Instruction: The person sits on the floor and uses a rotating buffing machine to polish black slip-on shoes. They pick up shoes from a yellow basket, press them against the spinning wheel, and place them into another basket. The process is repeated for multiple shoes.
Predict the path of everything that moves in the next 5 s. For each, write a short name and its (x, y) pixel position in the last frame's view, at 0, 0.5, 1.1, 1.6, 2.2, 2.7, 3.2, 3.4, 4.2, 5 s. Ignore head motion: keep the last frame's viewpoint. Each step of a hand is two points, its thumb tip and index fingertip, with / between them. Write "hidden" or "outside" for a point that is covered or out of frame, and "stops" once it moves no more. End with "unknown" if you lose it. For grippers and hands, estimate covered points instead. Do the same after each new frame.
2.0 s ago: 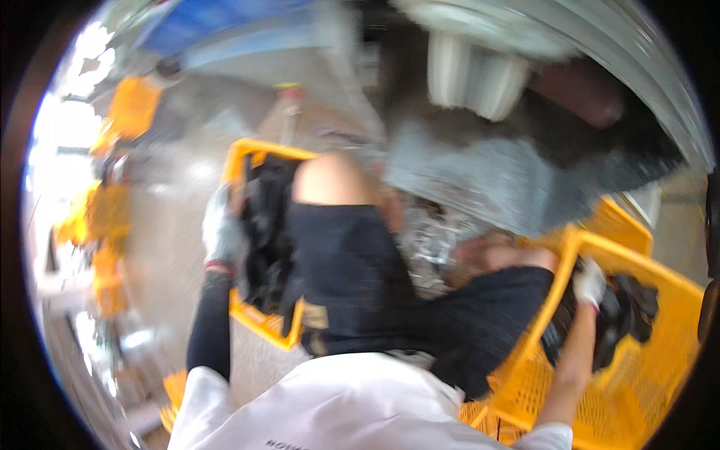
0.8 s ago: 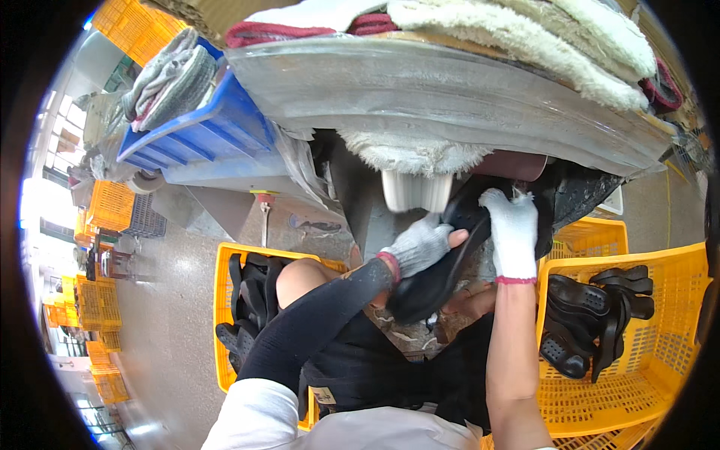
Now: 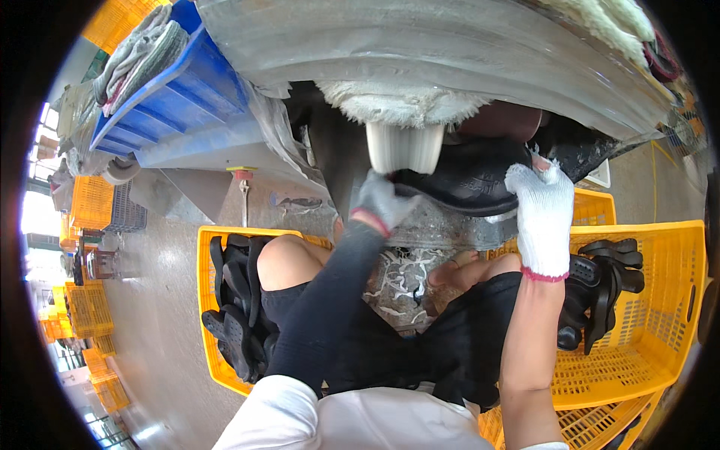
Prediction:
black shoe sole: (467, 177) (463, 233) (445, 212) (453, 197) (423, 195) (421, 223) (401, 238) (213, 275) (259, 288) (259, 288)
black shoe sole: hidden hidden hidden hidden hidden hidden hidden hidden (597, 275) (501, 285)
left hand: (402, 172)/(412, 165) (388, 211)/(399, 222) (403, 171)/(442, 175) (419, 190)/(428, 165) (416, 155)/(438, 153) (390, 162)/(421, 159) (388, 263)/(372, 221) (255, 269)/(235, 250) (202, 293)/(185, 286) (453, 198)/(472, 201)
right hand: (514, 178)/(513, 166) (502, 233)/(516, 183) (436, 255)/(446, 241) (449, 248)/(457, 242) (410, 245)/(425, 207) (394, 195)/(409, 181) (387, 291)/(396, 269) (405, 342)/(416, 332) (569, 281)/(568, 252) (516, 365)/(599, 325)

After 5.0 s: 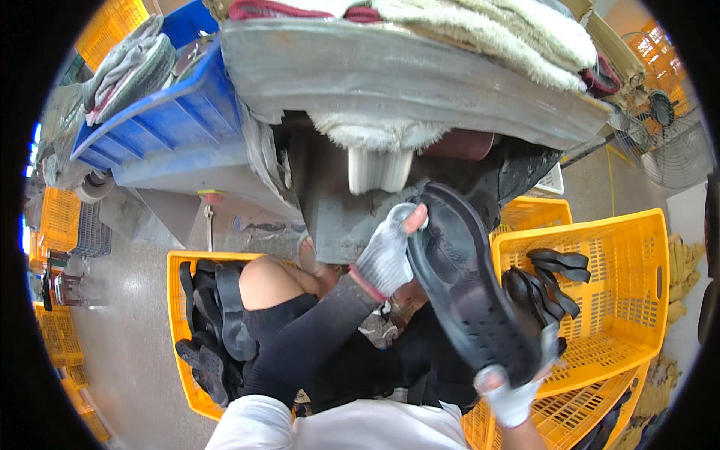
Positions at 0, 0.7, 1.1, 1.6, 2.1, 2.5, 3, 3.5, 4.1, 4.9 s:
black shoe sole: (467, 281) (400, 236) (460, 196) (392, 218) (415, 253) (398, 213) (400, 246) (396, 199) (386, 221) (390, 272)
left hand: (417, 212)/(434, 214) (413, 217)/(391, 206) (431, 180)/(421, 197) (345, 254)/(354, 252) (364, 196)/(384, 208) (377, 190)/(411, 198) (361, 205)/(413, 216) (408, 194)/(391, 180) (377, 178)/(384, 174) (360, 220)/(406, 227)
right hand: (492, 347)/(561, 302) (432, 176)/(435, 170) (463, 232)/(471, 205) (432, 192)/(434, 180) (428, 305)/(432, 274) (392, 228)/(401, 220) (412, 316)/(422, 282) (400, 216)/(405, 215) (374, 267)/(388, 230) (396, 247)/(387, 226)

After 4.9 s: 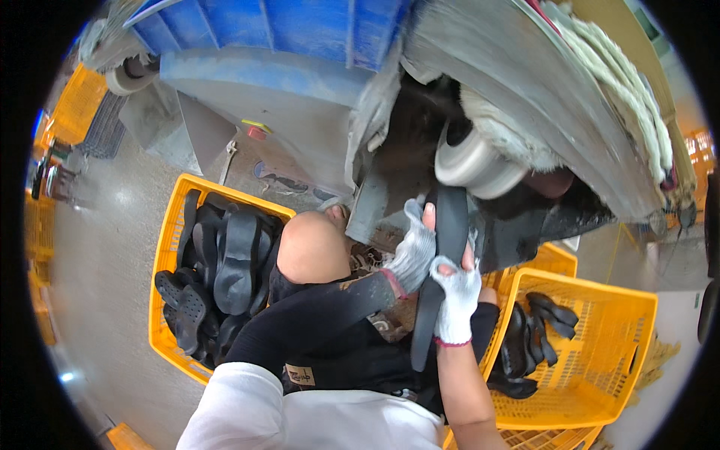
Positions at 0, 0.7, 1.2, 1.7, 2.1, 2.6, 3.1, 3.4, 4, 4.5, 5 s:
black shoe sole: (441, 270) (270, 271) (193, 266) stops
black shoe sole: hidden (515, 326) (486, 330) (494, 207) (434, 238) (494, 209) (433, 215) (458, 255) (463, 263) (458, 266) (441, 206)
left hand: (430, 209)/(464, 231) (177, 233)/(183, 236) (491, 336)/(475, 320) (454, 194)/(457, 180) (461, 221)/(441, 207) (472, 185)/(477, 196) (382, 239)/(399, 246) (420, 194)/(430, 205) (432, 213)/(470, 231) (432, 214)/(465, 218) (422, 181)/(449, 196)
right hand: (460, 248)/(454, 225) (515, 341)/(529, 326) (524, 337)/(532, 312) (514, 239)/(559, 218) (506, 187)/(501, 187) (517, 235)/(531, 218) (486, 217)/(515, 190) (488, 295)/(495, 262) (461, 339)/(473, 324) (443, 332)/(455, 315) (434, 205)/(443, 199)

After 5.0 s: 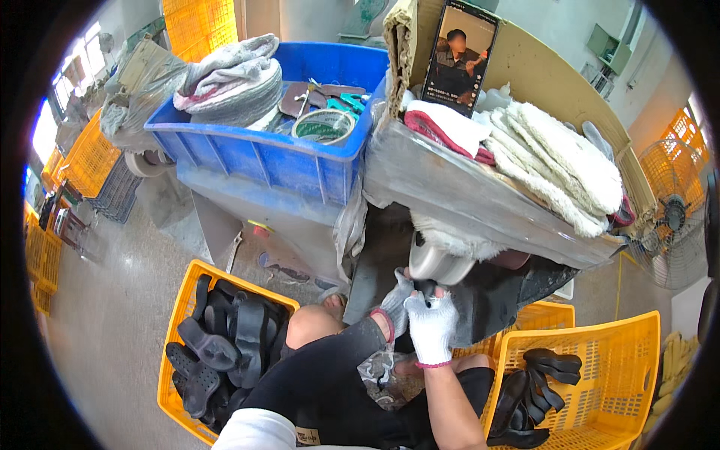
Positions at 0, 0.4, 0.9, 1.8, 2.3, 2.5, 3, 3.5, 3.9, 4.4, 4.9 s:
black shoe sole: (426, 290) (420, 306) (406, 343) (205, 292) (209, 298) (210, 300) (214, 306) stops
black shoe sole: hidden hidden hidden hidden (555, 361) (550, 364) (545, 392) (450, 350) (492, 336) (432, 319) (482, 291)
left hand: (407, 271)/(433, 281) (429, 270)/(431, 260) (407, 261)/(432, 271) (234, 302)/(226, 299) (188, 289)/(187, 280) (275, 335)/(269, 310) (539, 395)/(543, 370) (415, 354)/(421, 341) (455, 279)/(464, 282) (442, 306)/(428, 304) (457, 272)/(449, 276)
right hand: (414, 293)/(423, 287) (412, 334)/(431, 306) (413, 289)/(420, 280) (506, 377)/(509, 363) (542, 382)/(545, 376) (554, 359)/(558, 353) (557, 401)/(562, 382) (530, 395)/(554, 366) (487, 376)/(540, 348) (472, 277)/(480, 269) (490, 311)/(506, 291)

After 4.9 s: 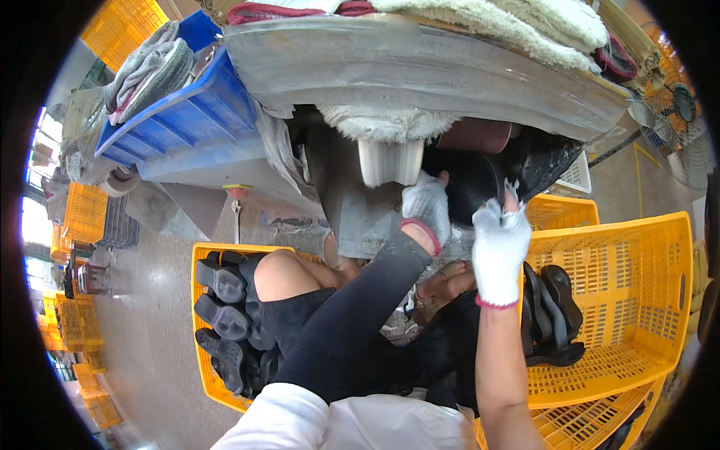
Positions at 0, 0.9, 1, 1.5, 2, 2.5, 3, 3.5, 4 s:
black shoe sole: (472, 189) (429, 222) (402, 196) (440, 263) (430, 247) (409, 203) (407, 217) (383, 274) (309, 243)
left hand: (440, 173)/(436, 181) (404, 187)/(427, 183) (407, 177)/(436, 170) (387, 229)/(439, 240) (381, 202)/(421, 207) (389, 186)/(418, 187) (386, 163)/(413, 161) (420, 170)/(440, 163) (299, 279)/(313, 252)
right hand: (482, 212)/(497, 185) (407, 246)/(427, 223) (392, 192)/(410, 191) (441, 362)/(457, 334) (423, 311)/(426, 299) (393, 206)/(402, 194) (399, 262)/(412, 225) (407, 182)/(429, 172) (338, 318)/(344, 280)

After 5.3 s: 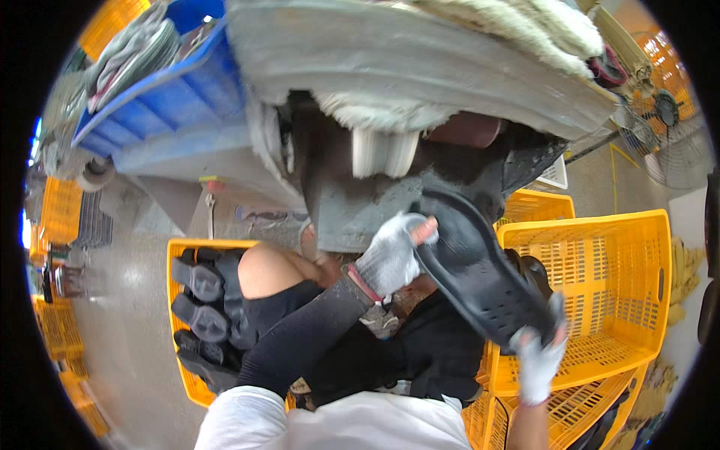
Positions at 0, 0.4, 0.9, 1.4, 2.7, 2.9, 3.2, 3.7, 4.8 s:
black shoe sole: (481, 270) (441, 177) (429, 209) (401, 198) (420, 262) (416, 238) (411, 254) (386, 218) (401, 255)
left hand: (428, 222)/(436, 226) (400, 183)/(392, 158) (437, 183)/(410, 170) (348, 221)/(357, 210) (372, 226)/(427, 235) (389, 213)/(386, 189) (383, 215)/(408, 203) (396, 190)/(409, 188) (367, 192)/(388, 190)
right hand: (525, 318)/(560, 283) (455, 194)/(482, 167) (439, 209)/(460, 182) (454, 172)/(458, 163) (435, 359)/(442, 337) (405, 306)/(420, 283) (403, 319)/(409, 312) (371, 197)/(384, 186) (379, 218)/(383, 200)

